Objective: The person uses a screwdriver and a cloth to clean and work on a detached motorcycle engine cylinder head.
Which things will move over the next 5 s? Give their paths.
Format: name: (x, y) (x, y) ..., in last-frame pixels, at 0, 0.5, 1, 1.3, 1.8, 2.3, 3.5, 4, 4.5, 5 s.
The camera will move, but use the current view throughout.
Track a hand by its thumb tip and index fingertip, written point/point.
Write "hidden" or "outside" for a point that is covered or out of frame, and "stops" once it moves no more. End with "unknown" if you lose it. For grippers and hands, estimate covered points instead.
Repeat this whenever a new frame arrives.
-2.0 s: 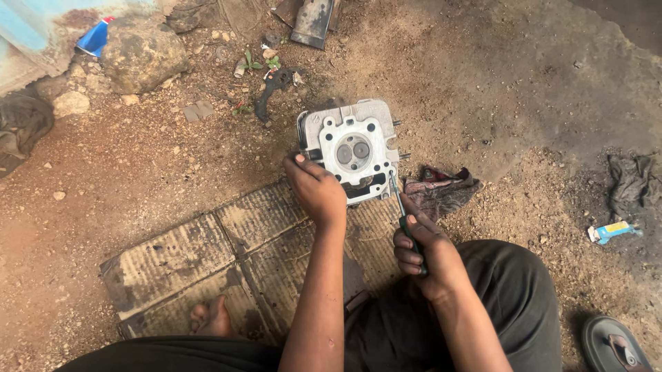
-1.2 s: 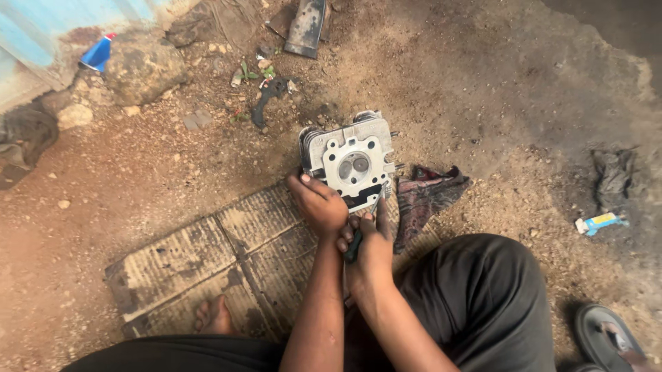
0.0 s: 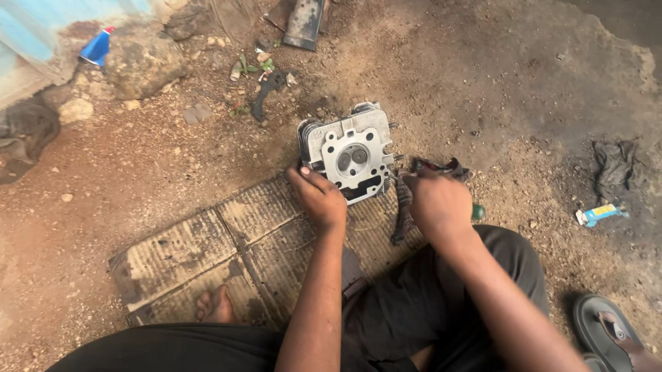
green-handled screwdriver: (434, 193) (422, 125) (423, 185) (427, 187) (439, 196) (429, 185) (416, 180) (446, 181) (450, 171) (434, 164)
left hand: (306, 169)/(305, 162) (309, 168)/(304, 160) (308, 169)/(306, 162) (307, 168)/(304, 162) (309, 168)/(306, 161) (306, 169)/(303, 162) (308, 166)/(305, 159) (311, 170)/(295, 162) (419, 201)/(420, 175) (416, 199)/(410, 178)
right hand: (418, 190)/(408, 185) (393, 151)/(420, 147) (418, 172)/(427, 176) (408, 186)/(419, 190) (402, 187)/(427, 195) (397, 183)/(413, 183) (413, 163)/(399, 172) (460, 160)/(448, 162) (460, 154)/(449, 158) (448, 144)/(435, 142)

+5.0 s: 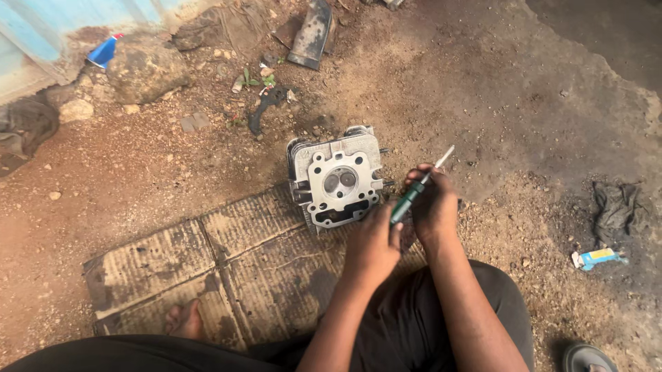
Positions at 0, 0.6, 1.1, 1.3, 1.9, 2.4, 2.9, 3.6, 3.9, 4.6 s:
green-handled screwdriver: (418, 188) (345, 185) (337, 192) (340, 194) (335, 193) (340, 226) (349, 233) (359, 242) (350, 236) (345, 234)
dirty maroon rag: (408, 222) (408, 222) (408, 222) (408, 222) (408, 222) (408, 222) (401, 216) (373, 231) (365, 228) (405, 174)
left hand: (398, 223)/(393, 201) (310, 196)/(312, 176) (304, 207)/(312, 175) (315, 207)/(323, 178) (300, 214)/(314, 178) (320, 203)/(304, 192) (348, 283)/(339, 260) (334, 268)/(333, 239) (337, 259)/(332, 236) (339, 254)/(330, 237)
right hand: (434, 169)/(422, 166) (420, 179)/(408, 177) (450, 168)/(438, 172) (449, 168)/(437, 172) (443, 172)/(431, 173) (447, 172)/(434, 174) (387, 235)/(391, 216) (412, 211)/(402, 207) (402, 199)/(395, 198) (408, 191)/(413, 180)

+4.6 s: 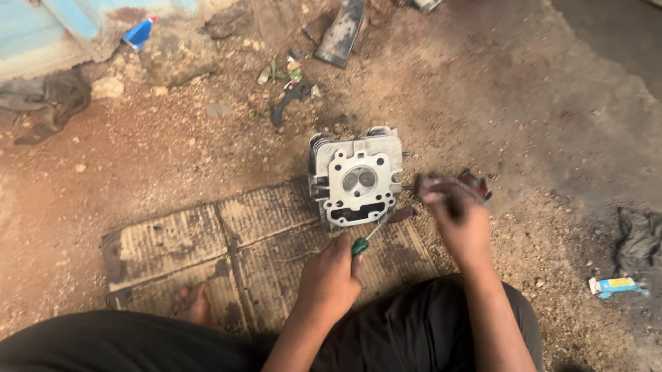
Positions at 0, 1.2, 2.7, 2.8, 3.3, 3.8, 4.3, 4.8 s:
green-handled screwdriver: (365, 240) (308, 269) (315, 262) stops
dirty maroon rag: (452, 189) (432, 182) (459, 203) (449, 201) (411, 220) (413, 212) (415, 218) (419, 215)
left hand: (356, 259)/(348, 241) (277, 200)/(259, 184) (436, 221)/(434, 218) (429, 214)/(428, 212) (307, 180)/(303, 167) (322, 176)/(312, 165) stops
right hand: (429, 202)/(434, 192) (449, 184)/(455, 184) (470, 189)/(466, 185) (446, 197)/(431, 195) (403, 204)/(401, 195) (366, 218)/(361, 208) stops

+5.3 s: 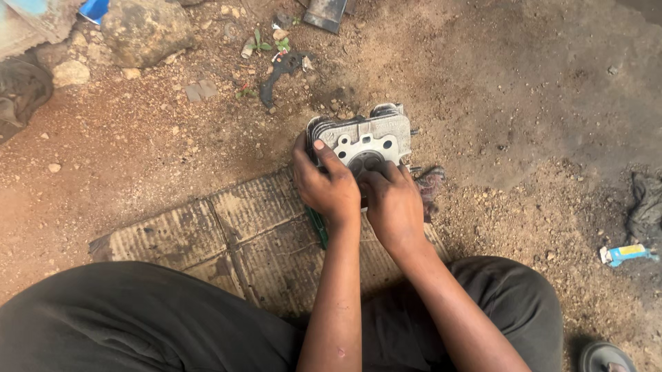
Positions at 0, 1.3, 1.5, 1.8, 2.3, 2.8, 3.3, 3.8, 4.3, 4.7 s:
green-handled screwdriver: (320, 231) (320, 231) (329, 237) (295, 218) (329, 157) (325, 155) (333, 151) (369, 140) (372, 146) (377, 138)
dirty maroon rag: (428, 187) (426, 191) (428, 189) (425, 190) (399, 195) (401, 198) (397, 194) (392, 200) (391, 207) (391, 207)
left hand: (318, 143)/(306, 133) (305, 201)/(285, 205) (311, 214)/(300, 208) (299, 206)/(282, 208) (326, 153)/(302, 135) (316, 145)/(297, 129) (328, 145)/(309, 124) (363, 144)/(352, 106) (376, 155)/(375, 122) (374, 151)/(367, 128)
right hand: (367, 183)/(363, 175) (362, 186)/(360, 177) (366, 186)/(357, 178) (373, 183)/(359, 173) (377, 181)/(363, 170) (378, 182)/(366, 170) (376, 180)/(364, 169) (390, 168)/(381, 154) outside outside

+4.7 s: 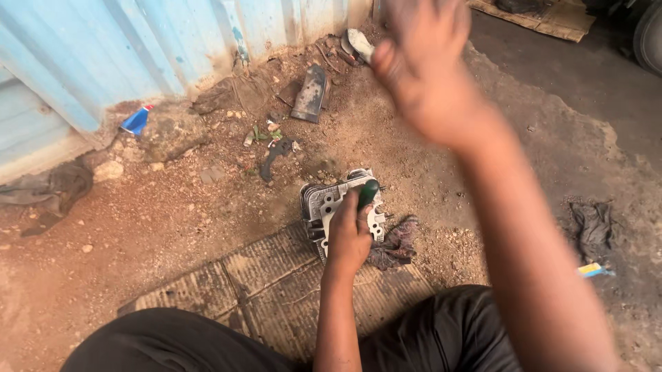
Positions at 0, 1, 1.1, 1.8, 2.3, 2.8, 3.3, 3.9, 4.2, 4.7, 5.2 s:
silver engine cylinder head: (343, 212) (343, 212) (343, 212) (343, 212) (343, 212) (349, 220) (346, 209) (354, 209) (360, 219) (364, 222) (369, 224)
green-handled screwdriver: (366, 202) (348, 217) (351, 220) (350, 207) (350, 207) (353, 200) (358, 199) (365, 216) (368, 229) (373, 232) (374, 230)
left hand: (365, 209)/(358, 194) (350, 211)/(348, 195) (354, 207)/(349, 189) (323, 206)/(308, 189) (322, 205)/(310, 187) (324, 203)/(316, 185) (326, 208)/(312, 192) (335, 219)/(318, 203) (336, 224)/(321, 206) (340, 222)/(324, 204) (343, 216)/(325, 201)
right hand: (366, 74)/(373, 14) (299, 140)/(314, 93) (294, 166)/(301, 117) (291, 149)/(295, 97) (337, 176)/(350, 147) (348, 191)/(354, 180) (352, 198)/(353, 188) (361, 201)/(367, 225) (357, 219)/(368, 241) (361, 215)/(363, 240) (361, 214)/(369, 241)

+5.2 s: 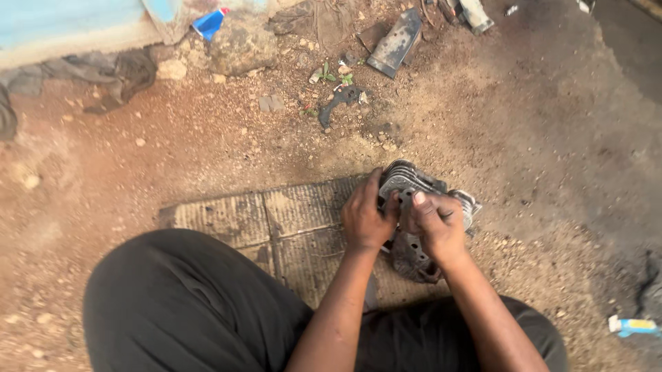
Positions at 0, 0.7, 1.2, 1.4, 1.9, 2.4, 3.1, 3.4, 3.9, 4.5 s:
silver engine cylinder head: (422, 207) (423, 214) (426, 201) (424, 196) (421, 198) (421, 198) (413, 194) (422, 204) (418, 209) (423, 202)
green-handled screwdriver: (429, 217) (428, 212) (439, 189) (440, 184) (432, 192) (443, 191) (437, 186) (431, 190) outside (503, 290)
left hand: (395, 191)/(378, 168) (406, 180)/(375, 162) (403, 172)/(376, 171) (404, 172)/(382, 178) (401, 168)/(376, 170) (405, 171)/(376, 171) (399, 172)/(369, 170) (402, 178)/(378, 176) (400, 173)/(371, 171) (402, 170)/(378, 177)
right hand: (419, 196)/(418, 227) (435, 161)/(443, 191) (431, 158)/(433, 177) (430, 154)/(433, 174) (421, 166)/(431, 186) (447, 151)/(435, 177) (439, 150)/(430, 176) (424, 161)/(430, 188) outside (441, 244)/(459, 236)

